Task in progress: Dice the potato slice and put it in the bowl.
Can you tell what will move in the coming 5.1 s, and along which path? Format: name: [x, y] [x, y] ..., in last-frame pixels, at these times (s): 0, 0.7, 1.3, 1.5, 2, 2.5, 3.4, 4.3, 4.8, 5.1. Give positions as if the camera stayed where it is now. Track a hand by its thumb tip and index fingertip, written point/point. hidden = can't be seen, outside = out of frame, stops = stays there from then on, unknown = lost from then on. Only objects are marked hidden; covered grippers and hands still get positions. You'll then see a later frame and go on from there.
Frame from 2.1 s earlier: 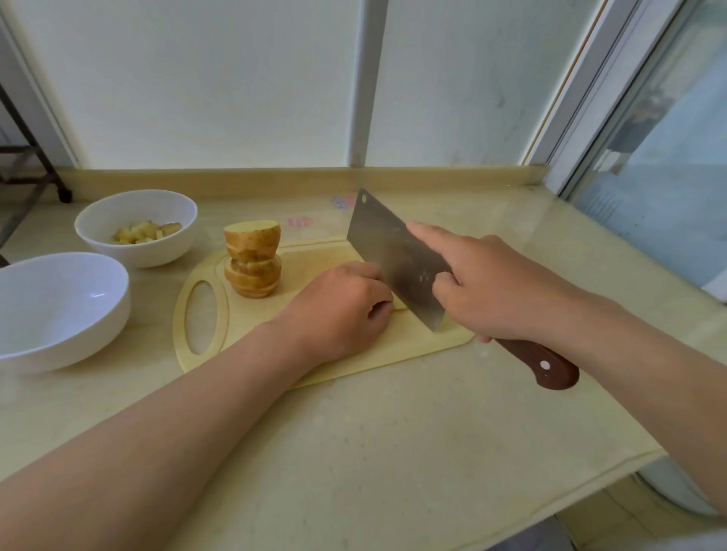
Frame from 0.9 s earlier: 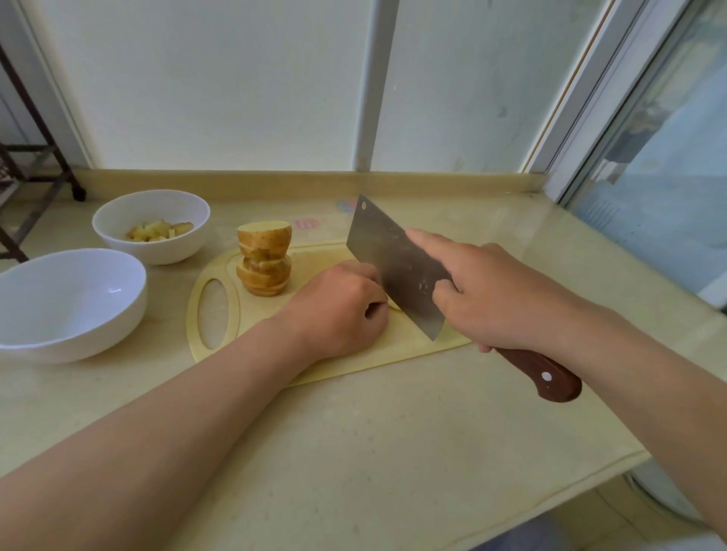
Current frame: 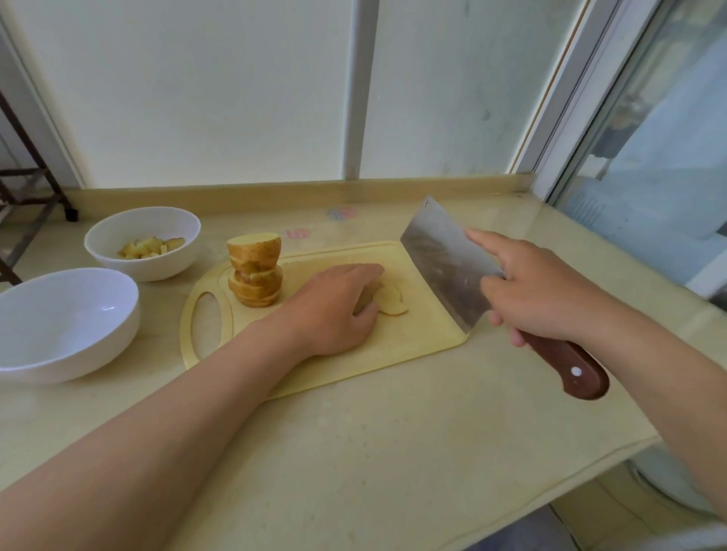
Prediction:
cleaver with wooden handle: [463, 276] [429, 294] [455, 312] [439, 308] [437, 297] [436, 298] [428, 315] [398, 301] [428, 269] [466, 311]
small potato slice: [387, 299] [391, 300] [399, 305] [399, 305] [397, 303] [386, 310] [385, 314] [374, 313] [384, 311] [384, 311]
left hand: [377, 301]/[383, 265] [378, 298]/[399, 275] [376, 301]/[384, 307] [378, 302]/[389, 309] [402, 305]/[385, 294] [365, 297]/[387, 302] [380, 315]/[385, 314] [361, 306]/[362, 311] [363, 305]/[362, 307] [375, 317]/[369, 309]
right hand: [490, 274]/[459, 217] [453, 295]/[432, 238] [479, 312]/[457, 249] [466, 314]/[446, 261] [465, 293]/[436, 241] [467, 296]/[436, 239] [455, 319]/[417, 249] [426, 308]/[396, 246] [458, 277]/[434, 217] [496, 323]/[473, 270]

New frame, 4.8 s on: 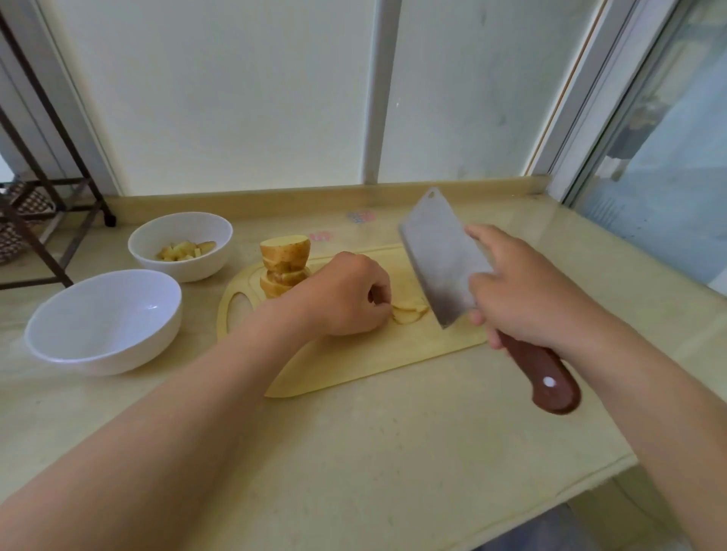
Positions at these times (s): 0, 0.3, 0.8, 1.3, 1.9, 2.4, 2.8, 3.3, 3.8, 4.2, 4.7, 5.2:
cleaver with wooden handle: [452, 269] [489, 310] [444, 330] [457, 305] [230, 200] [212, 212] [246, 208] [249, 207] [318, 144] [333, 160] [347, 166] [348, 168]
small potato slice: [407, 311] [407, 311] [411, 305] [423, 278] [192, 185] [187, 249] [191, 246] [191, 246] hidden hidden hidden hidden
left hand: [388, 305]/[387, 307] [400, 315]/[394, 308] [400, 312]/[396, 309] [406, 241]/[402, 247] [232, 180]/[170, 147] [200, 195]/[163, 212] [186, 217]/[168, 191] [187, 235]/[169, 187] [261, 207]/[264, 195] [296, 253]/[311, 224] [299, 260]/[301, 215] [300, 259]/[299, 216]
right hand: [483, 276]/[457, 219] [519, 322]/[495, 270] [468, 340]/[450, 291] [481, 316]/[463, 275] [259, 201]/[231, 160] [247, 209]/[205, 184] [273, 198]/[244, 164] [276, 195]/[254, 158] [349, 149]/[326, 126] [361, 152]/[340, 124] [378, 158]/[359, 149] [380, 159]/[363, 155]

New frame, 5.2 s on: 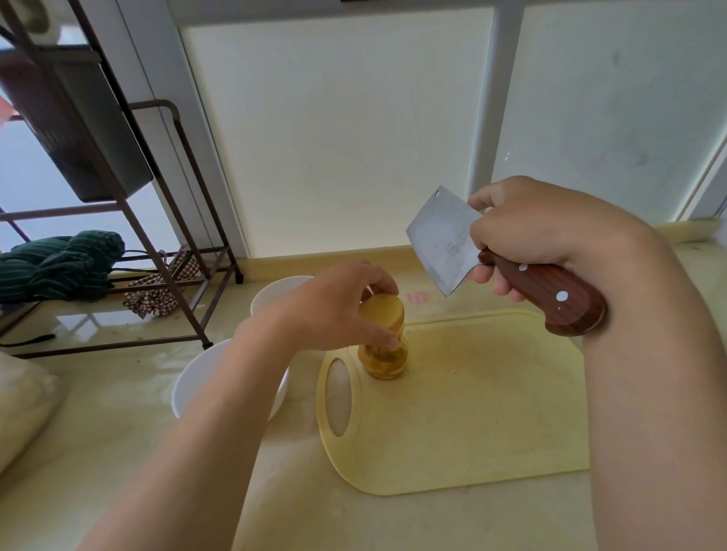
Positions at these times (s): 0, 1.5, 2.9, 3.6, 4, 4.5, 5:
cleaver with wooden handle: [453, 244] [560, 287] [581, 358] [576, 368] [571, 380] [567, 367] [585, 393]
round potato slice: [383, 312] [485, 352] [533, 382] [534, 389] stops
left hand: [399, 337]/[399, 289] [480, 359]/[482, 344] [534, 393]/[534, 394] [528, 392]/[532, 391] [527, 393]/[530, 394] [522, 390]/[517, 397] [521, 390]/[518, 396]
right hand: [490, 235]/[471, 231] [600, 294]/[550, 230] [613, 378]/[567, 291] [613, 387]/[554, 295] [606, 400]/[550, 304] [603, 382]/[545, 293] [631, 414]/[560, 318]

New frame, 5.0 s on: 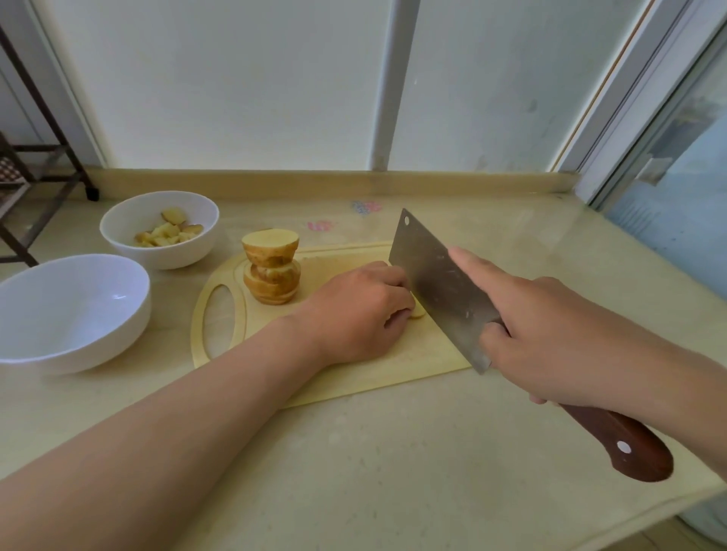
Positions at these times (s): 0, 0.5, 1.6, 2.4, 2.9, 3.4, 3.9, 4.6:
cleaver with wooden handle: [458, 303] [429, 271] [421, 272] [392, 258] [413, 278] [383, 255] [439, 238] [445, 230]
round potato slice: [417, 308] [413, 309] [406, 309] [403, 312] [397, 309] [403, 315] [407, 300] [392, 276]
left hand: [407, 308]/[405, 315] [402, 307]/[395, 318] [393, 305]/[390, 313] [387, 312]/[392, 313] [387, 306]/[383, 311] [385, 305]/[388, 308] [383, 300]/[377, 303] [371, 236]/[403, 245]
right hand: [491, 319]/[445, 235] [453, 285]/[416, 207] [445, 286]/[415, 206] [421, 281]/[384, 198] [444, 296]/[405, 211] [408, 277]/[375, 196] [460, 261]/[447, 199] [463, 252]/[459, 200]

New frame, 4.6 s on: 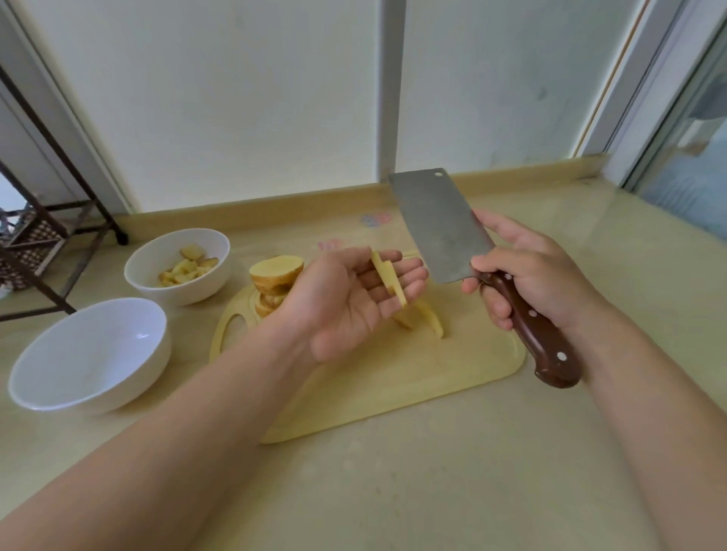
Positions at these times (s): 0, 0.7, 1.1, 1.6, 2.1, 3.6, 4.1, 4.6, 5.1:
cleaver with wooden handle: [452, 239] [486, 228] [494, 239] [482, 319] [450, 300] [433, 283] [441, 328] [415, 285] [423, 318]
round potato slice: [400, 292] [421, 318] [422, 320] [425, 325] [421, 324] [400, 327] [403, 333] stops
left hand: [373, 254]/[408, 259] [400, 326]/[443, 285] [409, 319]/[432, 290] [421, 326]/[411, 318] [427, 330]/[410, 306] [399, 342]/[406, 322] [399, 342]/[401, 336] [387, 338]/[384, 335] [389, 338]/[385, 335]
right hand: [472, 260]/[463, 206] [504, 251]/[501, 197] [515, 268]/[507, 195] [510, 330]/[478, 243] [482, 315]/[444, 231] [467, 302]/[427, 213] [476, 339]/[418, 250] [446, 305]/[408, 218] [454, 330]/[410, 240]

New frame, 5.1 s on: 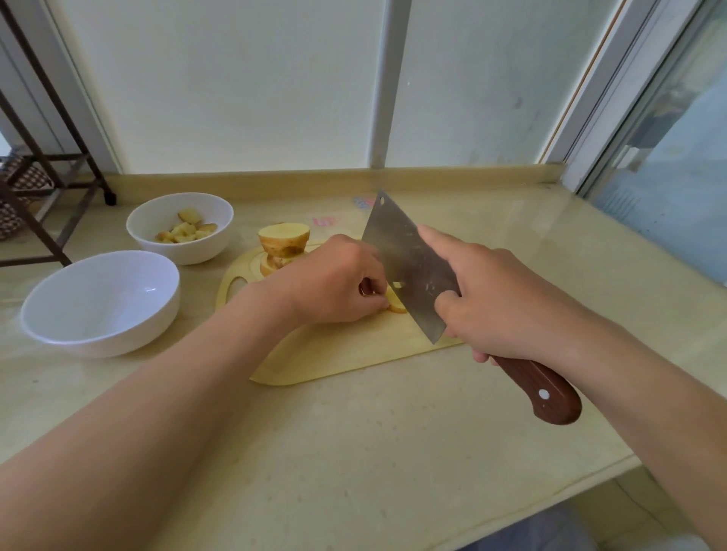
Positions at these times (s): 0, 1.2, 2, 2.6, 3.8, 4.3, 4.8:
cleaver with wooden handle: [421, 279] [437, 244] [480, 286] [431, 305] [215, 186] [236, 204] [275, 141]
round potato slice: [393, 300] [400, 293] [404, 290] [405, 281] [194, 177] [188, 226] [188, 226]
left hand: [386, 301]/[383, 299] [385, 298]/[383, 297] [400, 304]/[391, 286] [398, 290]/[393, 270] [232, 181]/[172, 122] [187, 193]/[170, 198] [107, 74]/[127, 66]
right hand: [448, 289]/[414, 212] [462, 261]/[438, 199] [505, 302]/[496, 253] [451, 319]/[436, 260] [246, 197]/[207, 155] [262, 203]/[225, 158] [299, 149]/[287, 101]

